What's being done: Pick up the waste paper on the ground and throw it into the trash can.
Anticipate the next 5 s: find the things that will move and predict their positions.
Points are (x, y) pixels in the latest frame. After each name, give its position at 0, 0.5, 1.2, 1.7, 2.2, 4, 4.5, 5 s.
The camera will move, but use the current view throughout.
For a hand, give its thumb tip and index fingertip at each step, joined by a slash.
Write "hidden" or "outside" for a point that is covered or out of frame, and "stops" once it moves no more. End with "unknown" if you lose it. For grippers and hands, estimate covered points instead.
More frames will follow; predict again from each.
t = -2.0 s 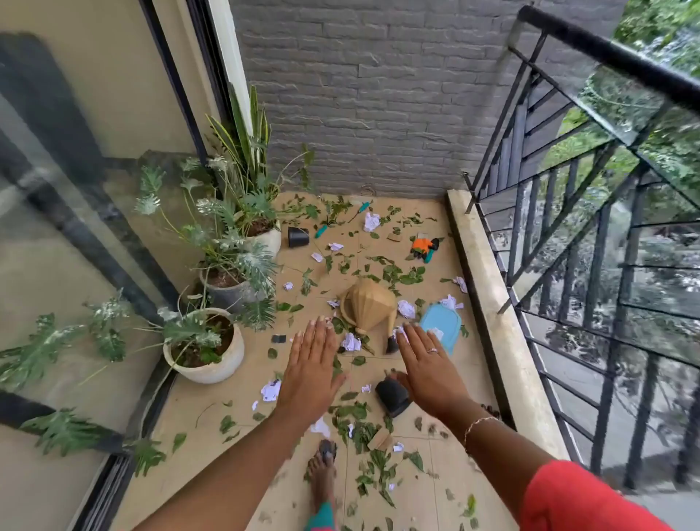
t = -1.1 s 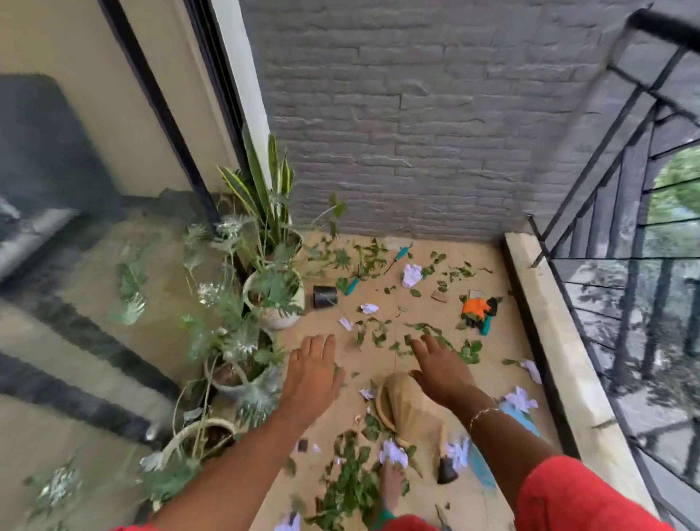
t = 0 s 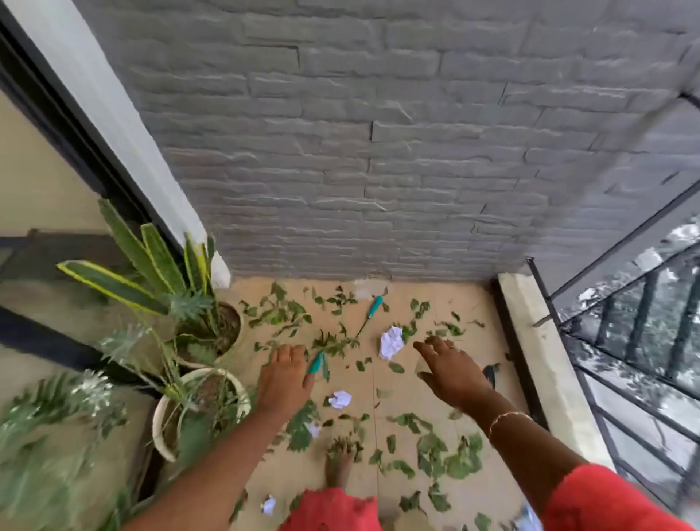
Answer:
large crumpled white paper: (392, 342) (392, 342) (392, 342) (392, 342) (386, 345) hidden (348, 392) (350, 413)
small crumpled white paper wad: (340, 400) (340, 400) (340, 400) (340, 400) (345, 397) hidden hidden (347, 440)
left hand: (308, 395)/(294, 368) (328, 292)/(317, 277) (367, 335)/(359, 339) (360, 385)/(350, 381) (347, 399)/(332, 389) unknown
right hand: (418, 370)/(414, 337) (440, 302)/(437, 280) (427, 295)/(416, 281) (403, 338)/(393, 328) (398, 353)/(390, 342) unknown

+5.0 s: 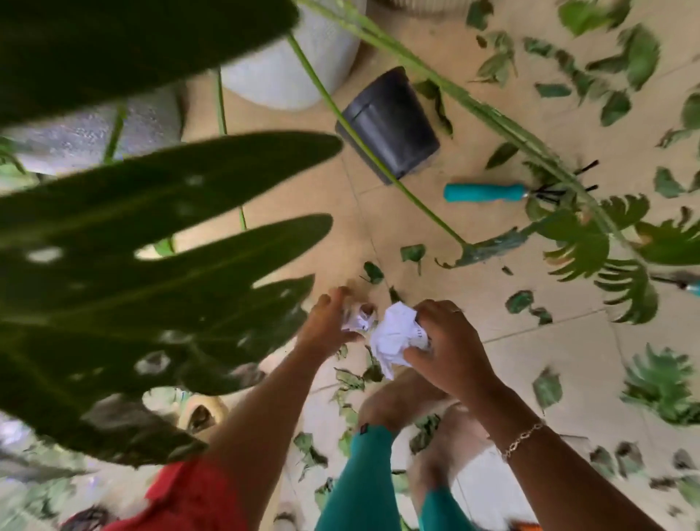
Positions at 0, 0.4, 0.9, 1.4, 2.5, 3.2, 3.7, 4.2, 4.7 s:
large crumpled white paper: (397, 337) (447, 367) hidden hidden hidden hidden hidden outside outside
small crumpled white paper wad: (358, 319) (365, 319) hidden hidden hidden hidden hidden outside outside
left hand: (357, 336)/(344, 290) (365, 321)/(356, 315) unknown
right hand: (407, 348)/(414, 335) (460, 387)/(473, 371) unknown

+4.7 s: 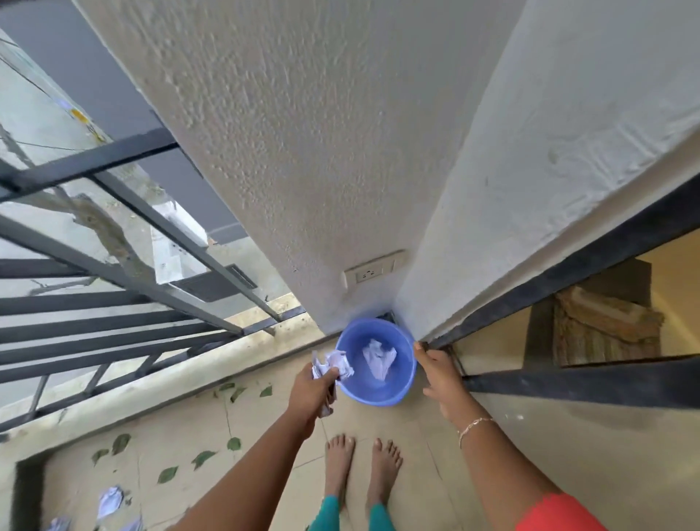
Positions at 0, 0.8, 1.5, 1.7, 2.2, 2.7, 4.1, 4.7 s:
small crumpled white paper wad: (332, 368) (366, 351) hidden hidden hidden hidden hidden hidden
left hand: (336, 372)/(332, 382) (363, 330)/(364, 341) (261, 483)/(238, 473) outside outside unknown
right hand: (409, 347)/(419, 372) (418, 350)/(418, 357) (299, 461)/(300, 420) outside/(217, 503) outside unknown

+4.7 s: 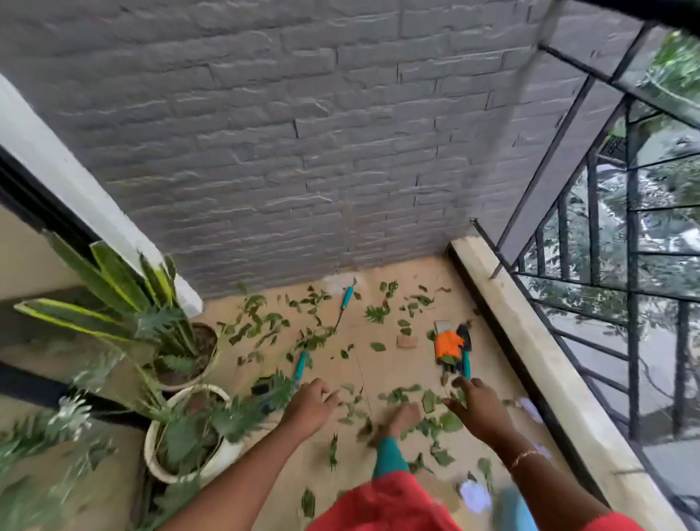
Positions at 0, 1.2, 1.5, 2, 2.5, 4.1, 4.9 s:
brown cardboard piece: (406, 342) (406, 342) (412, 343) (450, 358) hidden hidden (510, 382)
elongated crumpled white paper: (529, 408) (529, 408) (529, 408) (529, 408) (531, 410) (505, 430) (553, 439)
ragged crumpled white paper bunch: (531, 456) (531, 456) (531, 456) (531, 456) (532, 448) hidden (496, 516)
round white paper ball: (475, 495) (475, 495) (475, 495) (475, 495) (475, 495) hidden (448, 489)
left hand: (338, 395)/(330, 397) (416, 329)/(415, 326) (414, 347)/(411, 335) (457, 358)/(464, 358) (520, 407)/(536, 400) (504, 429)/(500, 428) (554, 437)/(540, 431)
right hand: (442, 397)/(452, 384) (471, 367)/(478, 370) (459, 381)/(467, 385) (485, 408)/(492, 411) (519, 451)/(534, 449) unknown

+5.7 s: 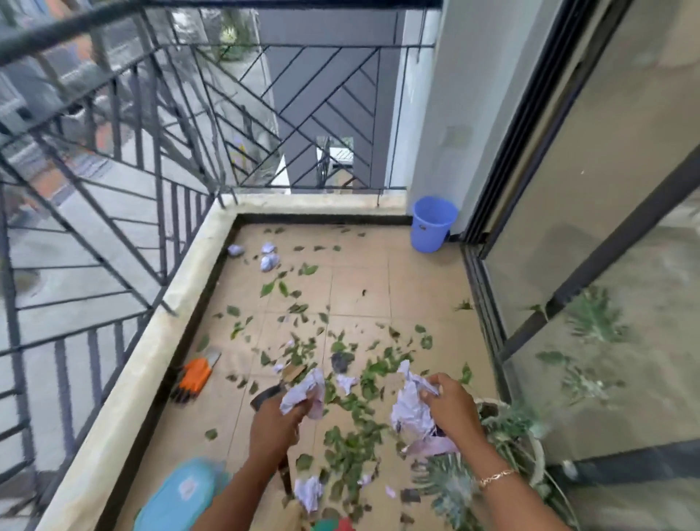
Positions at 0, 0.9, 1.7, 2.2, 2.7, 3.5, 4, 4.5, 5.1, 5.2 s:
brown cardboard piece: (285, 477) (332, 196) (395, 132) (409, 143) (418, 152) (451, 153) hidden hidden hidden hidden
elongated crumpled white paper: (305, 391) (349, 170) (412, 118) (424, 138) (434, 148) (445, 156) hidden hidden hidden hidden
ragged crumpled white paper bunch: (415, 407) (414, 246) (448, 207) (443, 218) (432, 222) (432, 222) (432, 222) (432, 222) hidden hidden
round white paper ball: (428, 445) (417, 251) (450, 196) (449, 198) hidden hidden hidden hidden hidden hidden
left hand: (310, 398)/(304, 417) (349, 181)/(344, 189) (409, 127)/(407, 133) (422, 145)/(419, 151) (432, 157)/(427, 158) (445, 139)/(440, 154) (444, 158)/(435, 163) (444, 192)/(439, 198) (401, 268)/(403, 272) (396, 288)/(399, 291)
right hand: (422, 392)/(426, 386) (413, 198)/(414, 196) (453, 148)/(452, 150) (459, 162)/(460, 160) (467, 160)/(464, 169) (473, 161)/(472, 171) (467, 175)/(474, 184) (431, 216)/(438, 229) (346, 277)/(342, 297) (336, 291)/(330, 311)

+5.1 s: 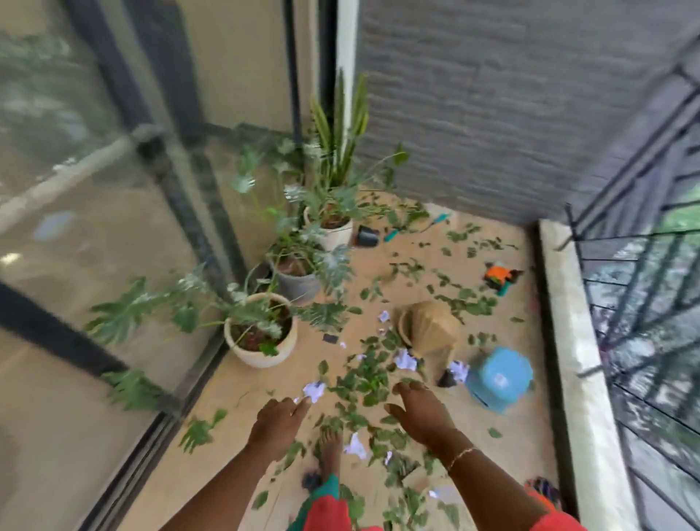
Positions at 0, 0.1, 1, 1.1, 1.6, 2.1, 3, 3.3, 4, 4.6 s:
wrinkled white paper wad: (458, 371) (458, 371) (458, 371) (458, 371) (458, 371) (458, 371) (458, 371) (458, 371) (464, 368) (444, 349)
left hand: (304, 401)/(294, 416) (323, 376)/(313, 391) (407, 227)/(395, 235) (419, 222)/(406, 229) (474, 209)/(460, 214) (513, 211)/(505, 205) (538, 259)/(536, 260) (501, 306)/(499, 307) (461, 341)/(462, 347) (459, 335)/(457, 336)
right hand: (385, 404)/(392, 387) (400, 388)/(408, 374) (469, 263)/(474, 267) (485, 260)/(487, 265) (524, 262)/(526, 266) (525, 264)/(530, 272) (516, 290)/(516, 298) (490, 336)/(490, 341) (462, 367)/(471, 376) (446, 344)/(448, 354)

